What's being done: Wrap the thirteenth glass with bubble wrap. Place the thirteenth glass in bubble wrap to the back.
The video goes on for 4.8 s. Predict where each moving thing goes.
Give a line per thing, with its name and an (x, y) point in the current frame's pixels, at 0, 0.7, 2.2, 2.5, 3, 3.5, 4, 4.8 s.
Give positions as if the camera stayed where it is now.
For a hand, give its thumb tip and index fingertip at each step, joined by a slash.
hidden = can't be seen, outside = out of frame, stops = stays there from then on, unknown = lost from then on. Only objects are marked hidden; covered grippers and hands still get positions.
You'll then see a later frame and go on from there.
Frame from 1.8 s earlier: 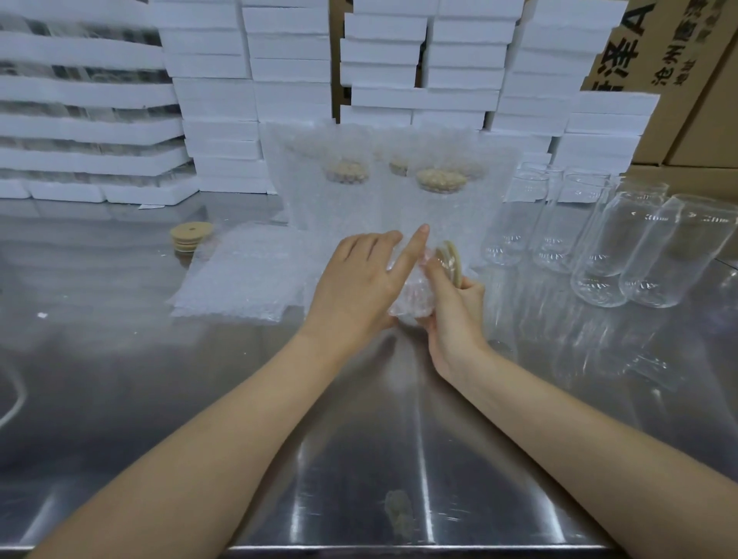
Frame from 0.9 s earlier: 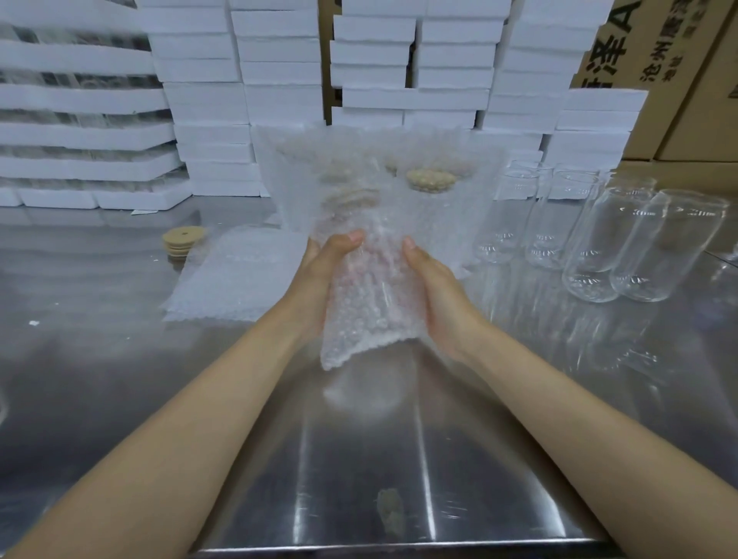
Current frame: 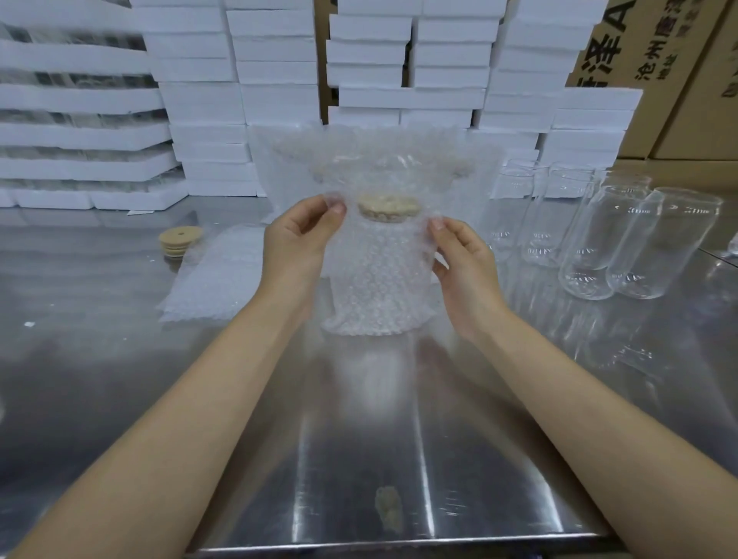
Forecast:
bubble-wrapped glass with wooden lid: (384, 260) (383, 261) (426, 221) stops
clear drinking glass: (600, 242) (600, 242) (600, 242) (600, 242) (600, 242) (600, 242) (607, 241) (423, 235)
stack of bubble wrap pouches: (217, 277) (217, 277) (87, 215) (85, 212) (242, 290) (274, 324) (217, 343) (206, 341)
left hand: (337, 205)/(341, 197) (328, 224)/(322, 224) (161, 239)/(152, 241) (164, 230)/(146, 228) (369, 289)/(313, 309) (354, 292)/(344, 290) (285, 281)/(249, 273) (280, 273)/(247, 263)
right hand: (430, 222)/(424, 224) (418, 233)/(436, 206) (232, 226)/(286, 182) (244, 244)/(279, 192) (382, 281)/(360, 278) (490, 242)/(487, 217) (559, 244)/(651, 255) (389, 273)/(444, 232)

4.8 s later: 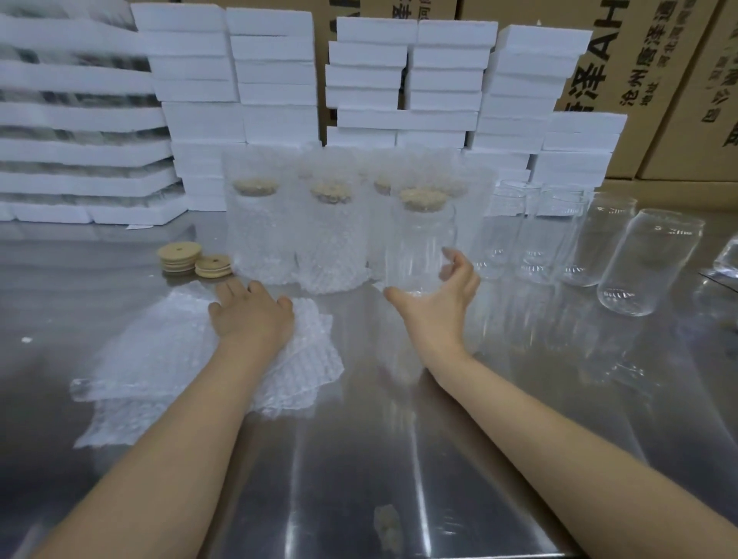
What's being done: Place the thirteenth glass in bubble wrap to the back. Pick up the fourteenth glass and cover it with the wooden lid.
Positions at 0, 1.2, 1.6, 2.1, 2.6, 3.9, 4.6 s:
clear drinking glass: (419, 254) (366, 278) (366, 277) (361, 286) (357, 289) (388, 270) (388, 274)
round wooden lid: (213, 264) hidden (217, 253) (308, 205) (366, 223) (390, 216) (388, 216)
left hand: (278, 290)/(245, 279) (244, 274)/(219, 263) (237, 262)/(200, 241) (323, 205)/(295, 167) (364, 233)/(377, 211) (388, 282)/(362, 229) (317, 288)/(306, 294)
right hand: (385, 290)/(439, 251) (343, 305)/(375, 256) (343, 303)/(373, 255) (343, 315)/(365, 258) (338, 319)/(359, 267) (367, 300)/(400, 255) (366, 302)/(395, 254)

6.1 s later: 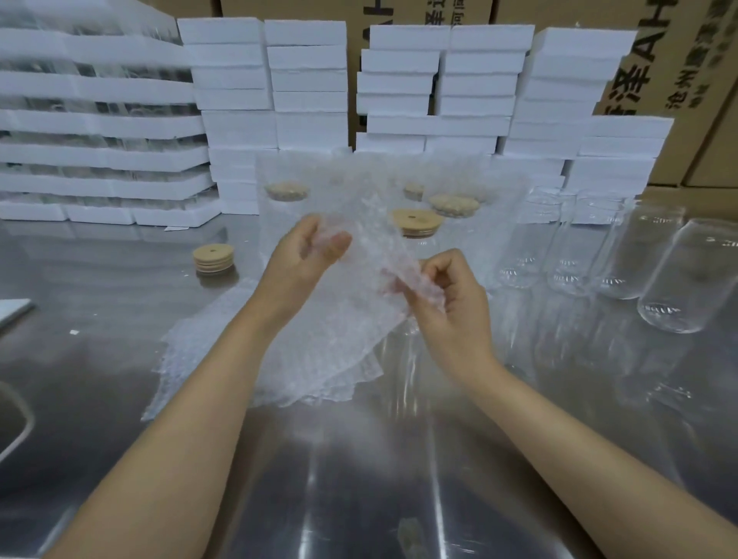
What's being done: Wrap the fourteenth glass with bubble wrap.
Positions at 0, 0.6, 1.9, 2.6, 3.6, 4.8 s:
clear drinking glass: (413, 265) (413, 265) (413, 265) (426, 280) (423, 272) (419, 292)
round wooden lid: (414, 221) (414, 221) (414, 221) (435, 224) (484, 252) (471, 284)
bubble wrap pouch: (357, 259) (318, 213) (313, 293) (313, 295) (323, 289) (347, 284)
left hand: (354, 232)/(351, 228) (275, 228)/(285, 234) (386, 309)/(380, 312) (359, 301)/(353, 301) (351, 266)/(353, 284) (417, 293)/(440, 256)
right hand: (398, 274)/(422, 280) (362, 301)/(365, 280) (391, 291)/(400, 268) (398, 275)/(495, 210) (426, 258)/(487, 256) (429, 270)/(452, 286)

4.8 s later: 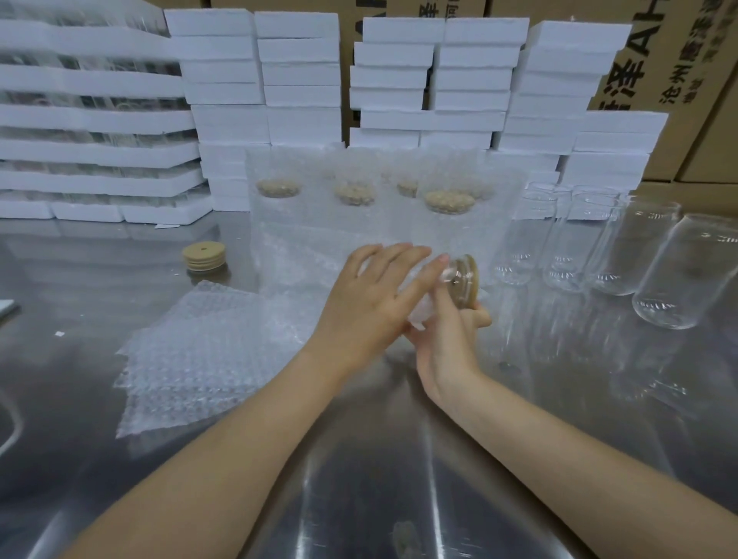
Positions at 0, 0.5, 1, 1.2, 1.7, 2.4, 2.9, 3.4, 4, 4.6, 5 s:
clear drinking glass: (413, 290) (418, 267) (366, 270) (364, 266) (364, 244) (400, 285) (397, 292) (402, 291) (202, 202) (290, 254) (302, 250)
round wooden lid: (466, 281) (476, 259) (433, 240) (415, 232) (366, 210) (414, 226) (403, 232) (404, 230) (169, 167) (282, 206) (291, 202)
bubble wrap pouch: (340, 282) (352, 271) (362, 270) (364, 266) (372, 233) (400, 271) (399, 276) (402, 274) (185, 176) (288, 239) (300, 235)
left hand: (411, 291)/(434, 253) (382, 310)/(394, 230) (379, 303)/(393, 227) (378, 306)/(384, 218) (392, 261)/(315, 165) (377, 236)/(393, 231) (413, 279)/(374, 219) (431, 321)/(388, 243) (263, 200)/(178, 212) (329, 253)/(246, 220) (262, 203)/(236, 212)
right hand: (424, 268)/(447, 284) (431, 254)/(471, 264) (414, 279)/(422, 284) (413, 270)/(420, 282) (467, 224)/(488, 227) (390, 286)/(423, 249) (427, 264)/(430, 249) (455, 230)/(421, 246) (372, 319)/(361, 299) (301, 362)/(292, 331) (407, 276)/(445, 240)

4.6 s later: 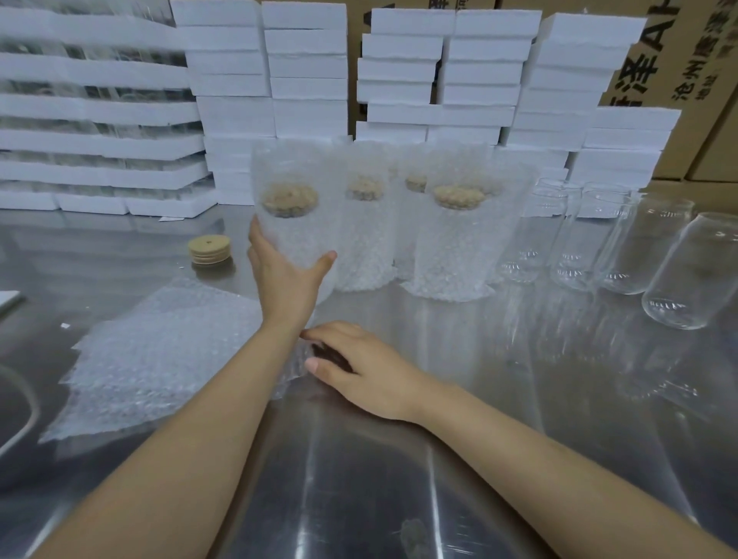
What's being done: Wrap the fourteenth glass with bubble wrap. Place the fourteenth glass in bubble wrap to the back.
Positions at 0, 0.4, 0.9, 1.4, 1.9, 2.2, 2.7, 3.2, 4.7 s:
bubble-wrapped glass with wooden lid: (453, 243) (453, 243) (445, 238) (455, 230) (466, 218) stops
bubble-wrapped glass with wooden lid: (366, 233) (366, 233) (384, 222) (398, 214) (408, 209) (384, 202) stops
clear drinking glass: (296, 248) (300, 239) (336, 239) (351, 233) (342, 216) (330, 208) (320, 209) stops
round wooden lid: (289, 199) (299, 195) (355, 195) (378, 191) (345, 176) (319, 170) stops
bubble wrap pouch: (295, 233) (301, 225) (339, 227) (357, 221) (341, 205) (326, 199) (319, 197) stops
stack of bubble wrap pouches: (173, 357) (173, 357) (173, 357) (173, 357) (173, 357) (173, 357) (173, 357) (173, 357) (192, 312)
clear drinking glass: (529, 235) (529, 235) (529, 235) (529, 235) (529, 235) (529, 235) (529, 235) (529, 235) (437, 264)
left hand: (336, 248)/(252, 213) (269, 196)/(242, 205) (299, 200)/(308, 209) (315, 213)/(306, 209) (302, 192)/(310, 201) (273, 192)/(284, 198) (270, 201)/(263, 202) (396, 279)/(404, 276) (298, 293)/(292, 283)
right hand: (308, 357)/(298, 326) (415, 272)/(454, 236) (396, 265)/(469, 202) (396, 251)/(480, 202) (366, 228)/(439, 189) (367, 229)/(408, 182) (380, 251)/(407, 209) (401, 294)/(386, 288) (409, 277)/(454, 239)

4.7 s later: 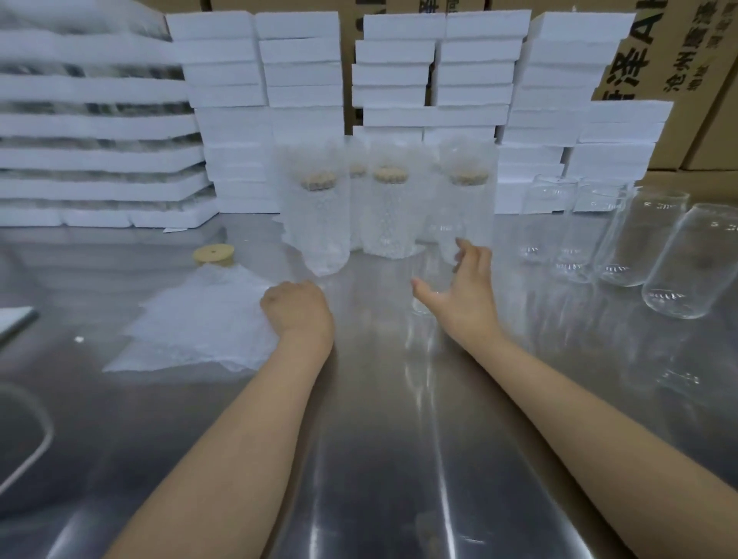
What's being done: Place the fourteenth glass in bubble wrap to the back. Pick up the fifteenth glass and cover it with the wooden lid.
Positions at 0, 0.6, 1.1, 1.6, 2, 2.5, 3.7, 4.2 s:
stack of bubble wrap pouches: (208, 323) (260, 322) (275, 311) stops
clear drinking glass: (438, 265) (391, 278) (390, 276) (389, 271) (387, 269) (402, 287) (397, 287) (443, 267)
round wooden lid: (213, 254) (213, 254) (225, 245) (237, 236) (248, 228) (332, 226) (406, 223) (447, 213)
left hand: (304, 298)/(297, 289) (256, 263)/(251, 281) (236, 252)/(203, 236) (258, 262)/(236, 247) (266, 230)/(242, 212) (289, 203)/(353, 211) (401, 211)/(409, 223) (348, 275)/(340, 280)
right hand: (412, 278)/(454, 239) (372, 294)/(414, 243) (372, 290)/(412, 237) (371, 289)/(408, 237) (370, 288)/(410, 238) (390, 305)/(410, 253) (371, 308)/(394, 254) (424, 283)/(458, 240)

